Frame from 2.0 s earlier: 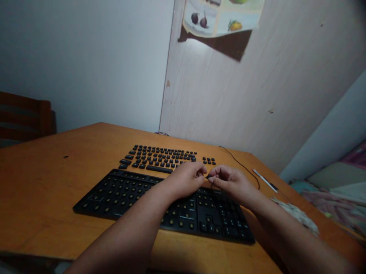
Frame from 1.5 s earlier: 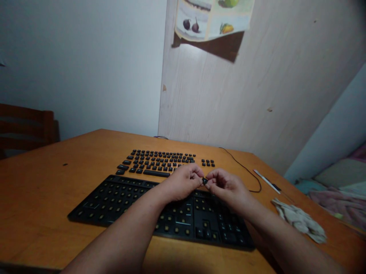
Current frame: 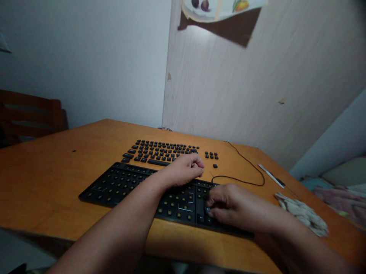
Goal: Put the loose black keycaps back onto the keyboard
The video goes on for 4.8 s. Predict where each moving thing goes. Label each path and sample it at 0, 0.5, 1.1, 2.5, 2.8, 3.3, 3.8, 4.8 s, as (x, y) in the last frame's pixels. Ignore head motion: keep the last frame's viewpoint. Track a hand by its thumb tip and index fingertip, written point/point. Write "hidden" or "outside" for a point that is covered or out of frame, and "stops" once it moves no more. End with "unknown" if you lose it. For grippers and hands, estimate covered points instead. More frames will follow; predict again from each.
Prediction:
black arrow keycap: (209, 210) (209, 212) (208, 215) (209, 221) stops
black arrow keycap: (215, 166) (215, 166) (215, 166) (215, 166) (215, 166) (215, 166) (216, 165) (213, 177)
right hand: (216, 213)/(212, 214) (216, 213)/(214, 218) (213, 214)/(217, 222) (224, 216)/(221, 227) (225, 215)/(221, 227) (228, 165)/(223, 162) (216, 167)/(214, 165) (215, 180)/(212, 177)

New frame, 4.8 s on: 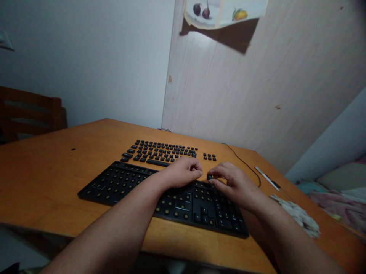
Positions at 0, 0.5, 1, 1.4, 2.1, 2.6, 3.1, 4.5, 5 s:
black arrow keycap: (210, 177) (211, 184) (208, 176) (207, 176) (210, 182) (215, 204) (214, 220) (215, 220) (212, 221)
left hand: (202, 174)/(201, 176) (205, 178)/(204, 179) (209, 181)/(200, 183) (206, 180)/(201, 183) (207, 181)/(202, 189) (204, 172)/(201, 176) (203, 170)/(201, 174) (201, 168)/(202, 170) (198, 165)/(200, 168)
right hand: (212, 181)/(209, 178) (216, 189)/(211, 186) (212, 181)/(207, 177) (212, 182)/(208, 178) (213, 186)/(211, 183) (219, 212)/(216, 211) (221, 224)/(215, 223) (227, 228)/(218, 228) (225, 232)/(219, 237)

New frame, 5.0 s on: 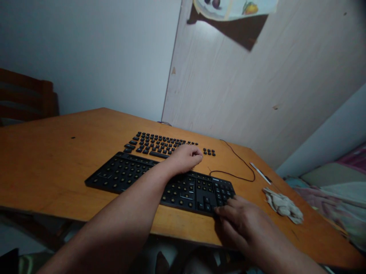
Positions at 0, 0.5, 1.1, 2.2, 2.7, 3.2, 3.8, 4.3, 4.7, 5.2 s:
left hand: (201, 159)/(201, 161) (200, 158)/(201, 161) (193, 151)/(195, 148) (171, 108)/(166, 107) (156, 120)/(155, 121) (164, 126)/(165, 127) (168, 127)/(168, 128) (173, 129)/(172, 130) stops
right hand: (225, 218)/(219, 223) (218, 221)/(206, 217) (225, 170)/(222, 176) (227, 158)/(226, 167) (227, 159)/(228, 168) (227, 161)/(227, 168) (211, 152)/(208, 152) (205, 152)/(204, 151) (204, 155)/(205, 155) (205, 158)/(204, 159)

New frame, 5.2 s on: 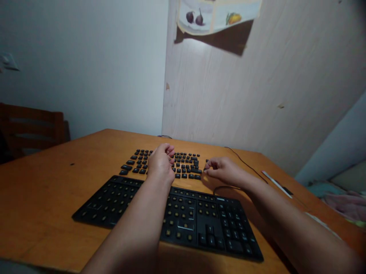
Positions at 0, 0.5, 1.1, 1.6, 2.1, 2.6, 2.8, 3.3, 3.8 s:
black square keycap: (205, 170) (201, 199) (205, 207) (202, 209) stops
right hand: (207, 172)/(207, 173) (204, 205)/(201, 204) (211, 213)/(205, 211) (207, 213)/(206, 216) (207, 214)/(208, 217) (206, 210)/(208, 216) (209, 194)/(210, 201) (213, 194)/(210, 200) (213, 213)/(212, 221)

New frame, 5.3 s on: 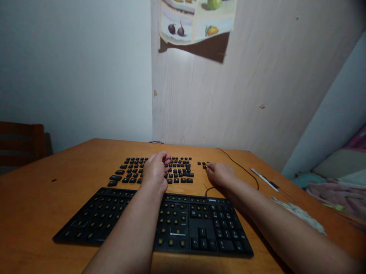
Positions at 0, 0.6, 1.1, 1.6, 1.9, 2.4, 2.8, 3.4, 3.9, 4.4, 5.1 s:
black square keycap: (205, 167) (205, 169) (205, 172) (202, 210) (203, 213) stops
right hand: (206, 168)/(207, 168) (205, 171)/(205, 171) (207, 179)/(207, 179) (207, 216)/(203, 210) (209, 218)/(203, 215) (208, 219)/(203, 215) (205, 220)/(202, 213) (205, 221)/(204, 214) (204, 209)/(207, 209) (204, 214)/(205, 216) (210, 215)/(210, 220)

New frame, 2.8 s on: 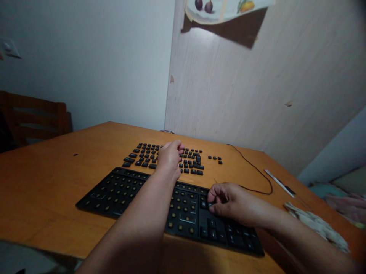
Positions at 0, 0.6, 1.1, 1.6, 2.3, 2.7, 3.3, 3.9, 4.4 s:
black square keycap: (220, 162) (220, 162) (220, 162) (220, 162) (220, 162) (220, 162) (220, 162) (221, 162) (222, 193)
right hand: (214, 212)/(211, 205) (214, 213)/(212, 206) (214, 202)/(216, 202) (213, 206)/(213, 208) (219, 207)/(218, 212) (216, 207)/(216, 212) (224, 164)/(222, 164) (222, 167)/(220, 167) (223, 200)/(222, 196)

